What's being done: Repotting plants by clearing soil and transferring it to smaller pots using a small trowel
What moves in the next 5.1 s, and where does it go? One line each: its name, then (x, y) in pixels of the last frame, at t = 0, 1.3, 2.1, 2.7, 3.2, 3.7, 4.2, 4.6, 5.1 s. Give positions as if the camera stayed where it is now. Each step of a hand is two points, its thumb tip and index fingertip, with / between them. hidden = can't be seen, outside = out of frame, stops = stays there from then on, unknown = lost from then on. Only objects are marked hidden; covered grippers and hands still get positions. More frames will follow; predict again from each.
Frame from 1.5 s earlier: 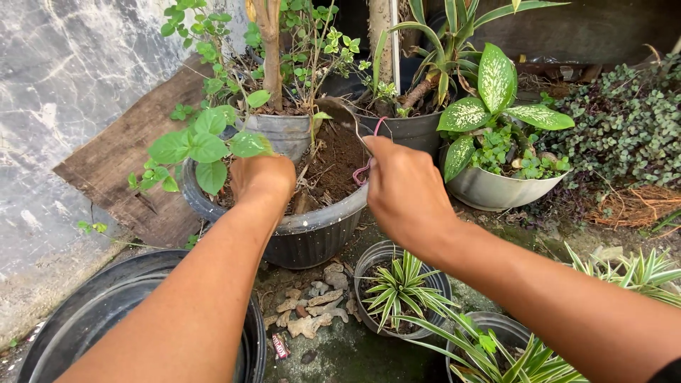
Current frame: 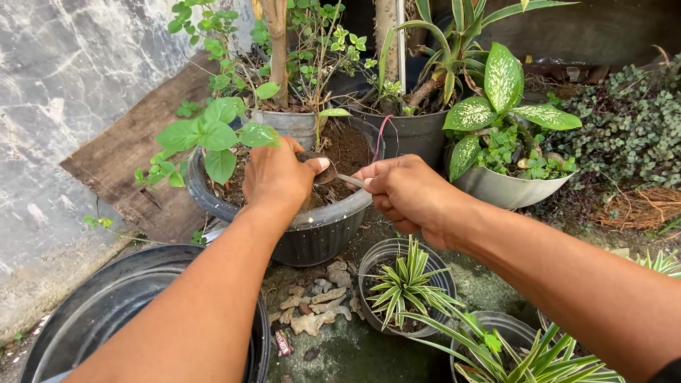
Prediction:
metal spoon: (326, 171) (326, 179) (332, 147) (320, 155) (345, 180) (345, 173) (345, 175) (344, 172) (338, 165)
flat brown stone shard: (308, 198) (308, 198) (308, 198) (308, 198) (308, 198) (311, 196) (314, 193) (306, 179) (272, 311)
left hand: (327, 166)/(300, 155) (317, 155)/(309, 156) (267, 149)/(275, 152) (296, 144)/(300, 153) (282, 159)/(278, 160) (300, 207)/(312, 186) (302, 185)/(288, 181) (296, 167)/(296, 173) (284, 181)/(278, 207)
right hand: (369, 186)/(352, 187) (358, 182)/(349, 192) (374, 171)/(366, 185) (367, 185)/(370, 182) (389, 181)/(385, 184) (386, 183)/(374, 176) (385, 188)/(378, 186) (382, 185)/(380, 182) (368, 168)/(361, 161)

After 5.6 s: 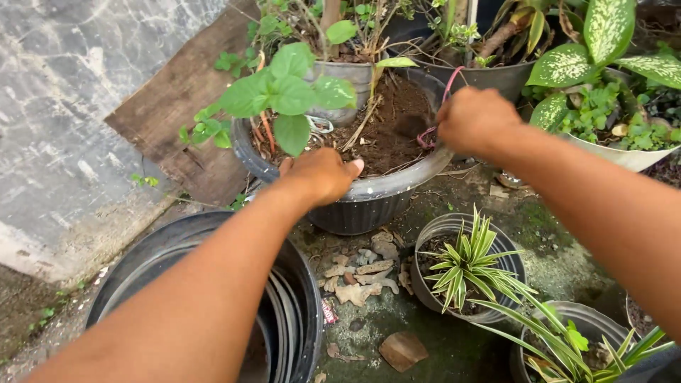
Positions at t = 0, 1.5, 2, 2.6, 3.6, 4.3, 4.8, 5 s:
metal spoon: (413, 126) (394, 131) (413, 114) hidden (400, 116) (391, 110) (397, 105) (397, 123)
left hand: (363, 164)/(338, 168) (350, 172)/(346, 154) (348, 169)/(347, 152) (350, 169)/(347, 158) stops
right hand: (447, 122)/(442, 120) (421, 147)/(415, 145) (437, 115)/(414, 127) (397, 144)/(395, 140) (425, 125)/(409, 125) (414, 128)/(414, 124) (418, 124)/(422, 124) (427, 122)/(411, 124)

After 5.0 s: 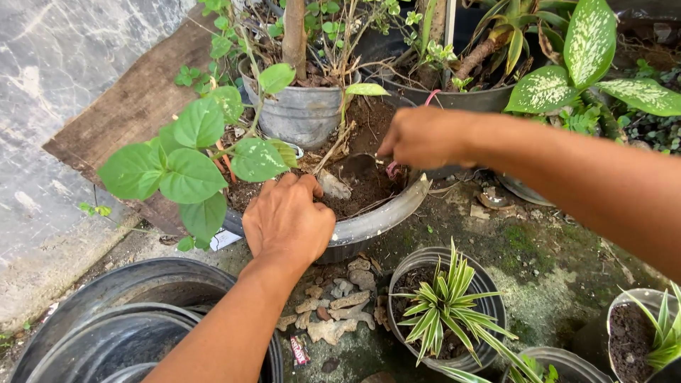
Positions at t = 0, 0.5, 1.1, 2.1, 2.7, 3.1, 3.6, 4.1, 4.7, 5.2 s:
metal spoon: (362, 165) (355, 133) (356, 166) (365, 189) stops
single-leaf seedling: (343, 110) (343, 110) (343, 110) (343, 110) (346, 115) (355, 112) (356, 110) (357, 103) (359, 100) (356, 113)
dry brown leaves: (341, 152) (341, 152) (341, 152) (347, 159) (328, 177) stops
thin dry twig: (334, 149) (353, 150) (354, 193) stops
right hand: (400, 155)/(384, 155) (382, 161)/(388, 155) (362, 150)/(355, 162) (369, 140)/(374, 147) (351, 139)/(354, 128) (347, 137)/(354, 132) (349, 133)/(356, 129) (348, 127)/(356, 123) (349, 121)/(352, 116) (349, 151)/(355, 135)

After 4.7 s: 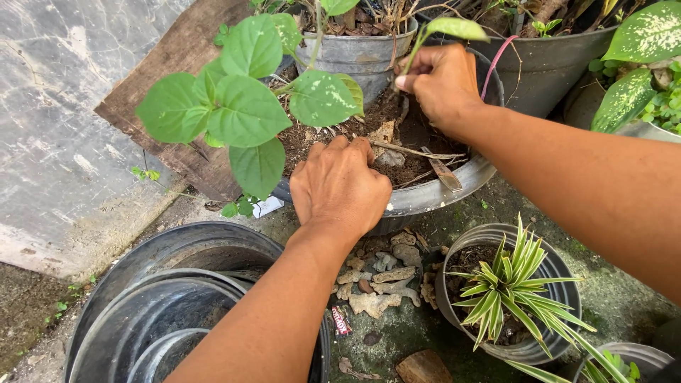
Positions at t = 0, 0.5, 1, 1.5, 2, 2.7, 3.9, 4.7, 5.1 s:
single-leaf seedling: (411, 55) (405, 71) (402, 81) (407, 83) (406, 87) (407, 105) (441, 52) (444, 34) (429, 44)
dry brown leaves: (383, 133) (383, 133) (383, 133) (383, 133) (383, 133) (383, 133) (391, 138) (410, 126) (411, 140)
right hand: (398, 80)/(402, 75) (395, 116)/(401, 99) (392, 121)/(398, 101) (384, 122)/(394, 99) (389, 128)/(402, 99) (409, 119)/(389, 115) (402, 84)/(408, 84) (423, 40)/(416, 50) (401, 74)/(399, 87)

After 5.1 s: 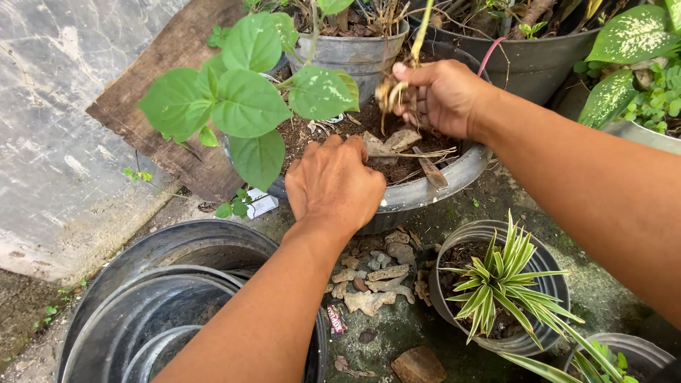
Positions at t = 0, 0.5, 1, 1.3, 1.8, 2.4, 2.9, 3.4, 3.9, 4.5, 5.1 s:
single-leaf seedling: (418, 45) (454, 26) (442, 16) (485, 16) (324, 119) (324, 119) (324, 119) (353, 108) (360, 108) (339, 126) (322, 122)
small grey stone: (378, 150) (378, 150) (378, 150) (378, 150) (378, 150) (378, 150) (378, 150) (378, 150) (386, 154) (396, 159) (414, 122)
dry brown leaves: (402, 138) (407, 130) (415, 127) (414, 123) (404, 124) (394, 128) (400, 81) outside hidden hidden hidden
left hand: (361, 174)/(361, 159) (360, 174)/(362, 160) (361, 174)/(361, 161) (359, 174)/(365, 140) (365, 180)/(368, 182) (362, 171)/(358, 156) (363, 171)/(357, 129) (360, 175)/(370, 153) (360, 177)/(370, 154) (363, 175)/(362, 144) (373, 161)/(365, 160)
right hand: (392, 75)/(390, 88) (445, 48)/(423, 45) (430, 52)/(425, 50) (452, 35)/(439, 38) (393, 96)/(395, 104) (399, 123)/(401, 130) (413, 75)/(412, 84) outside (380, 155)/(378, 137) (389, 146)/(382, 141) (419, 106)/(417, 100)

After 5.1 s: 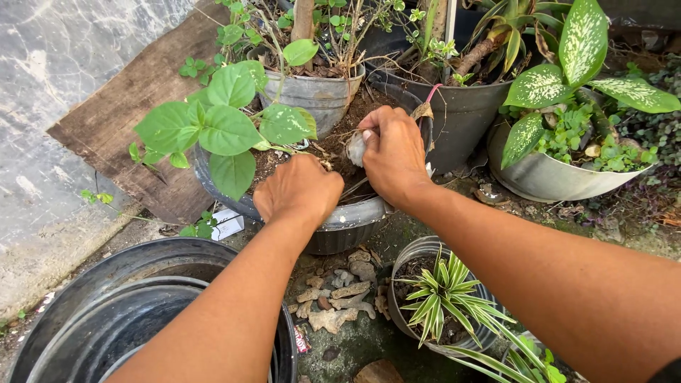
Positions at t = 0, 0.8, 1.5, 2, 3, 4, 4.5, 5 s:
metal spoon: (373, 179) (373, 179) (373, 179) (373, 179) (373, 179) (385, 163) (390, 155) (401, 142)
single-leaf seedling: (279, 148) (305, 136) (326, 127) (326, 125) (295, 104) (307, 123) (320, 129) (319, 134)
left hand: (329, 181)/(323, 181) (333, 196)/(317, 177) (319, 163)/(306, 154) (342, 151)/(319, 141) (345, 142)/(343, 138) (341, 148)/(325, 157) (352, 154)/(339, 157) (351, 154)/(335, 161)
right hand: (368, 134)/(367, 129) (378, 118)/(378, 110) (374, 126)/(358, 120) (370, 133)/(349, 123) (414, 56)/(402, 42) (369, 189)/(386, 185) (419, 153)/(428, 136) (439, 132)/(442, 142)

